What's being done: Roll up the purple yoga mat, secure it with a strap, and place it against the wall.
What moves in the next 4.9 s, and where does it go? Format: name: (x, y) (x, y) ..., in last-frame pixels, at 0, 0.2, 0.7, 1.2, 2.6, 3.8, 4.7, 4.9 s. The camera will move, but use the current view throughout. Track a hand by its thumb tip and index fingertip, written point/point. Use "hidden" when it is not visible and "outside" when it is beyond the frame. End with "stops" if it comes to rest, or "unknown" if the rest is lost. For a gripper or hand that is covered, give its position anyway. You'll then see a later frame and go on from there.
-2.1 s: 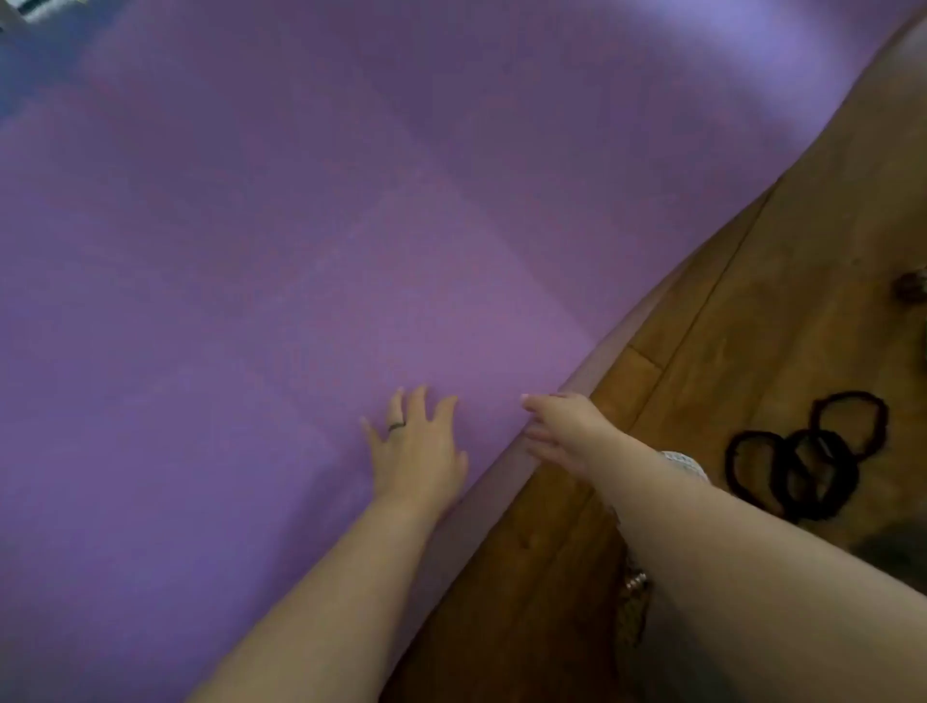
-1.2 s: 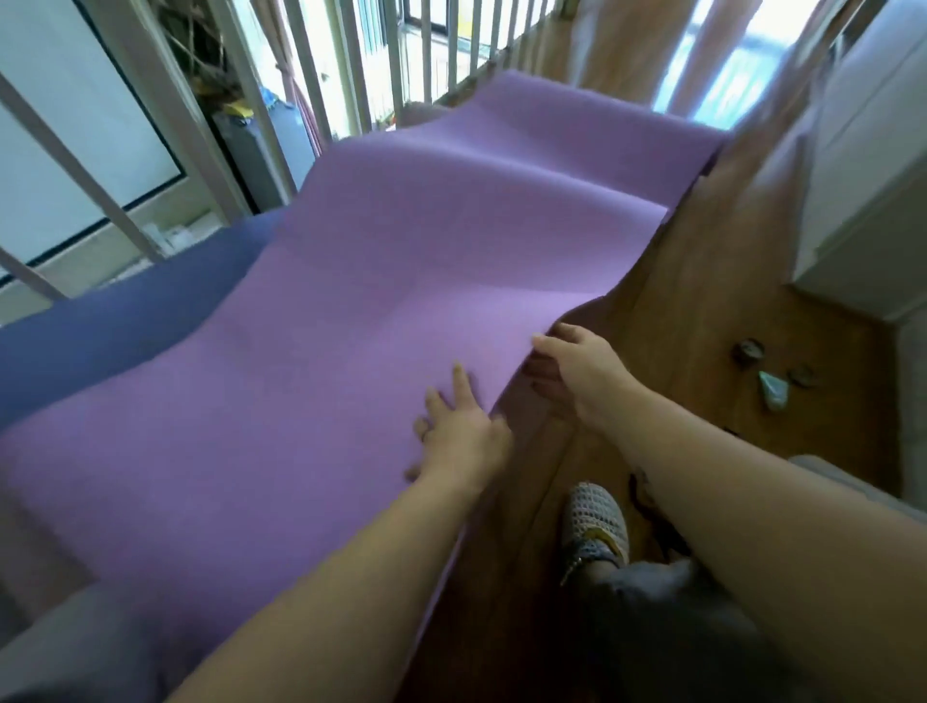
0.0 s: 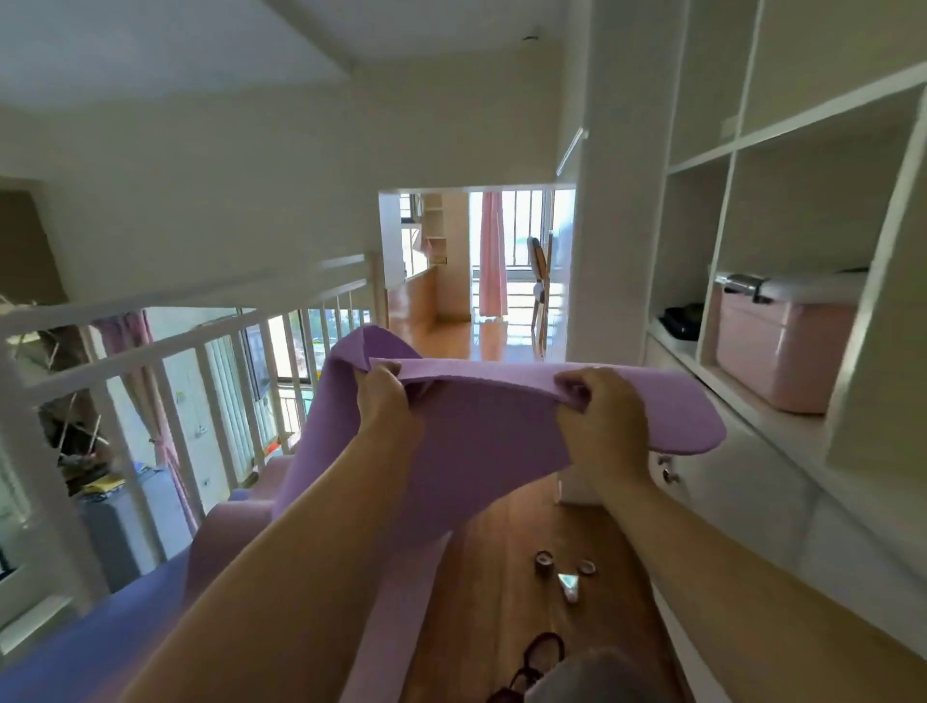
purple yoga mat: (456, 428) (452, 453) (420, 507) (361, 499) (303, 523) (320, 627) outside outside
left hand: (400, 373)/(390, 354) (383, 394)/(364, 379) (322, 417)/(308, 401) (273, 406)/(279, 382) (346, 580)/(328, 560) outside/(338, 673) outside outside
right hand: (555, 389)/(554, 371) (582, 455)/(606, 429) (563, 430)/(640, 429) (456, 478)/(475, 459) (369, 532)/(344, 528) outside/(411, 696) outside outside

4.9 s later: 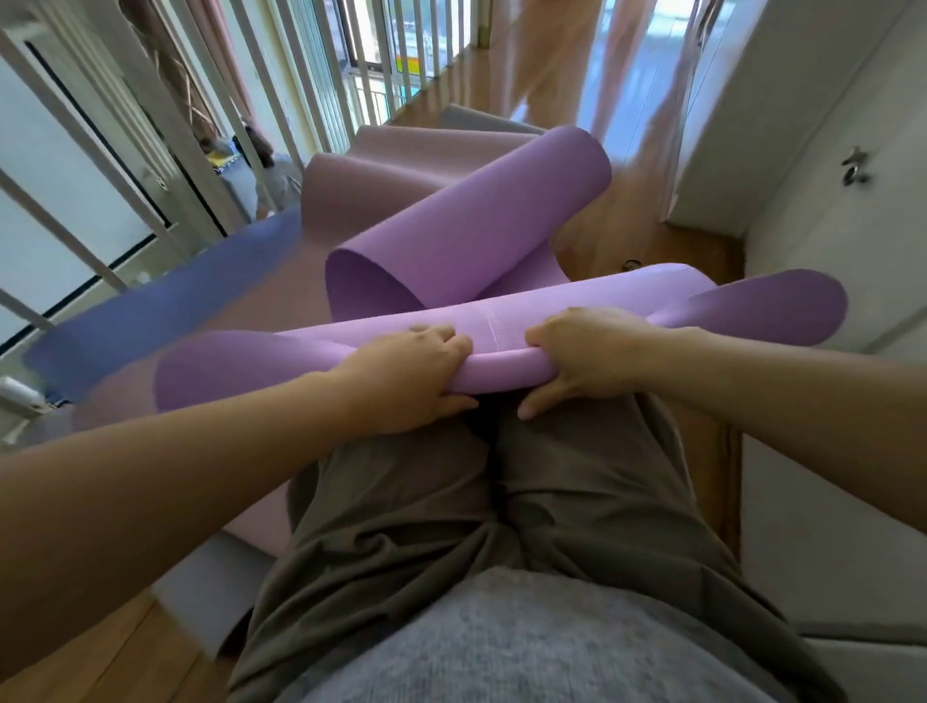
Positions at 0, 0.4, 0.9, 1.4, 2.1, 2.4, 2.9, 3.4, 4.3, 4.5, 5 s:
purple yoga mat: (485, 302) (486, 315) (498, 334) (493, 321) (485, 307) (488, 307) (486, 306) (486, 321) (487, 319) (490, 317) (486, 304)
left hand: (474, 397)/(460, 360) (482, 416)/(450, 396) (469, 431)/(457, 420) (461, 388)/(454, 398) (450, 395)/(447, 374) (450, 383)/(440, 373) (453, 352)/(434, 355) (449, 385)/(441, 393) (452, 382)/(442, 368) (453, 364)/(440, 355) (438, 370)/(411, 343)
right hand: (513, 411)/(542, 356) (510, 421)/(537, 381) (544, 424)/(569, 412) (545, 390)/(584, 391) (531, 343)/(564, 362) (546, 385)/(569, 369) (547, 331)/(576, 351) (552, 376)/(566, 386) (539, 399)/(557, 368) (534, 369)/(558, 366) (521, 334)/(557, 337)

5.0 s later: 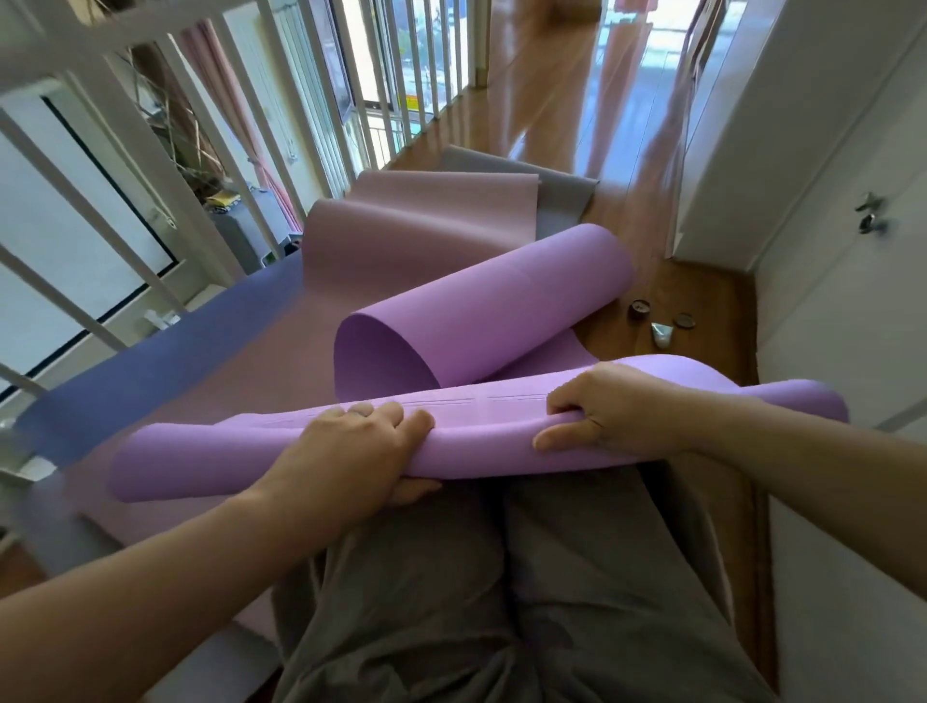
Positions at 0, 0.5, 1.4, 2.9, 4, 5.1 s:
purple yoga mat: (490, 399) (488, 420) (485, 406) (529, 414) (535, 429) (526, 440)
left hand: (438, 477)/(409, 438) (458, 490)/(452, 467) (463, 493)/(460, 444) (498, 440)/(504, 395) (516, 520)/(518, 471) (466, 584)/(490, 507)
right hand: (529, 439)/(569, 432) (535, 481)/(569, 466) (519, 491)/(534, 435) (562, 461)/(561, 420) (566, 508)/(562, 456) (573, 566)/(566, 502)

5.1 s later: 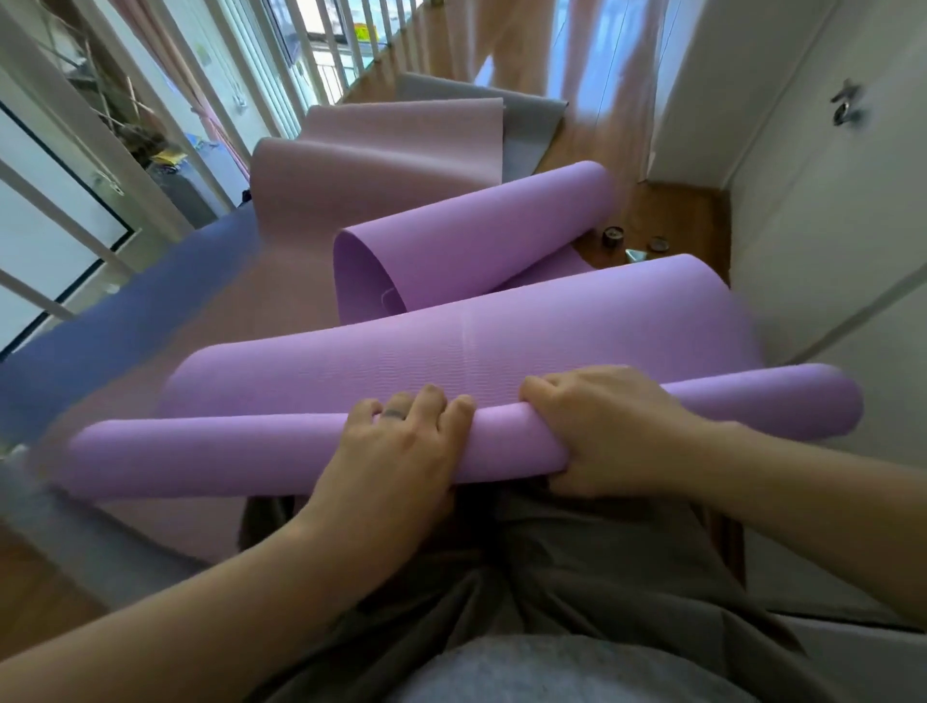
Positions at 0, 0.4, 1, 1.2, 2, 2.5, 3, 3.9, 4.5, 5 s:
purple yoga mat: (478, 355) (478, 355) (468, 343) (472, 342) (476, 376) (473, 372) (472, 368) (485, 375) (485, 391) (488, 366)
left hand: (425, 502)/(445, 425) (458, 473)/(467, 400) (462, 440)/(472, 366) (430, 446)/(442, 362) (482, 490)/(480, 411) (465, 486)/(472, 418) (467, 451)/(462, 377) (470, 447)/(465, 367) (474, 465)/(469, 378) (466, 425)/(471, 339)
right hand: (528, 472)/(521, 413) (501, 444)/(486, 385) (482, 428)/(476, 366) (486, 434)/(484, 383) (502, 508)/(489, 433) (513, 477)/(499, 401) (497, 445)/(494, 372) (504, 444)/(499, 374) (503, 484)/(496, 401) (510, 438)/(496, 363)

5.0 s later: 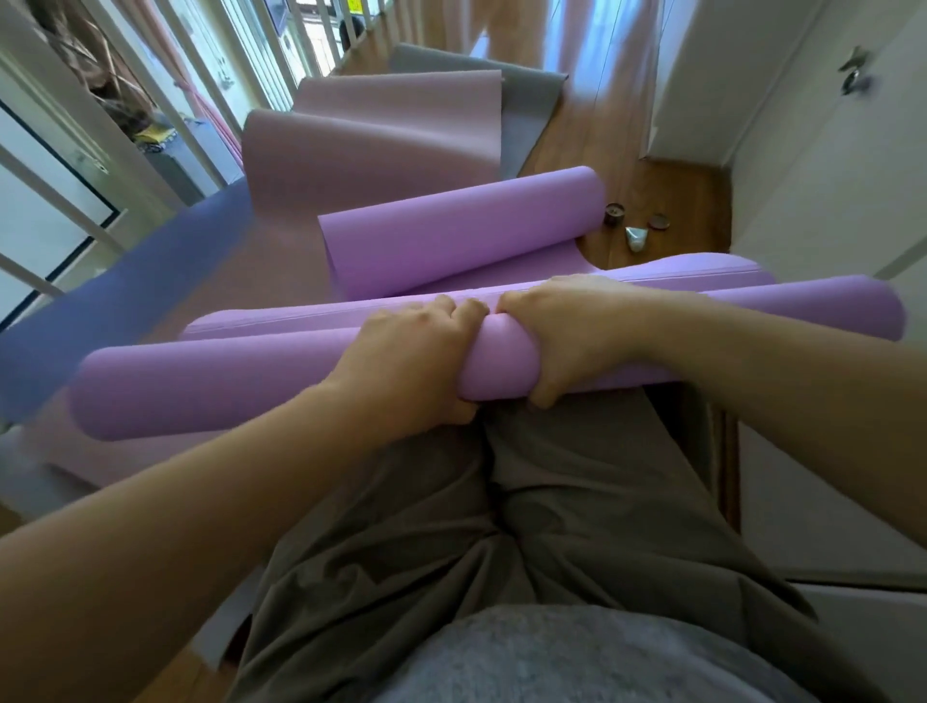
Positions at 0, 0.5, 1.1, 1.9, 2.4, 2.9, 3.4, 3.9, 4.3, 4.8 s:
purple yoga mat: (500, 333) (488, 321) (492, 380) (478, 338) (472, 313) (496, 351) (486, 373) (476, 350) (473, 328) (478, 312)
left hand: (477, 392)/(482, 306) (448, 391)/(451, 304) (478, 456)/(486, 351) (478, 406)/(467, 325) (469, 377)/(461, 294) (475, 411)/(477, 297) (493, 452)/(481, 363) (490, 411)/(465, 317) (463, 387)/(464, 277) (457, 361)/(452, 262)
right hand: (523, 404)/(507, 331) (496, 368)/(484, 301) (504, 464)/(481, 371) (493, 397)/(477, 310) (486, 368)/(482, 290) (518, 415)/(506, 332) (506, 457)/(479, 341) (498, 412)/(479, 311) (499, 403)/(486, 294) (489, 367)/(480, 291)

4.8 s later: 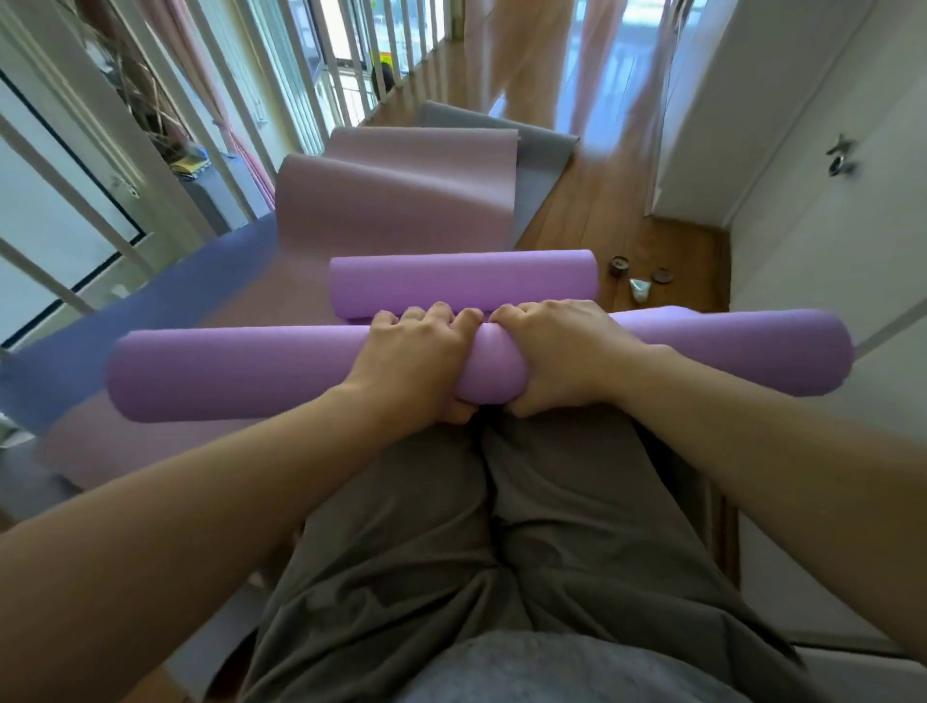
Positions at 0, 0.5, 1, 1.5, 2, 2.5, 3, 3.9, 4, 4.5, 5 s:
purple yoga mat: (492, 355) (503, 439) (498, 408) (495, 383) (490, 372) (502, 448) (497, 409) (490, 374) (491, 370) (504, 434) (494, 398)
left hand: (470, 399)/(471, 308) (492, 507)/(492, 391) (475, 467)/(488, 352) (474, 430)/(487, 319) (467, 413)/(475, 308) (480, 511)/(496, 384) (489, 473)/(487, 356) (465, 424)/(470, 318) (471, 413)/(478, 307) (490, 500)/(496, 368) (490, 461)/(485, 346)
right hand: (501, 407)/(495, 336) (502, 520)/(494, 412) (506, 480)/(493, 377) (507, 438)/(496, 347) (500, 407)/(492, 322) (507, 514)/(487, 406) (504, 477)/(484, 379) (503, 422)/(493, 334) (497, 418)/(492, 335) (512, 501)/(487, 375) (511, 470)/(489, 354)

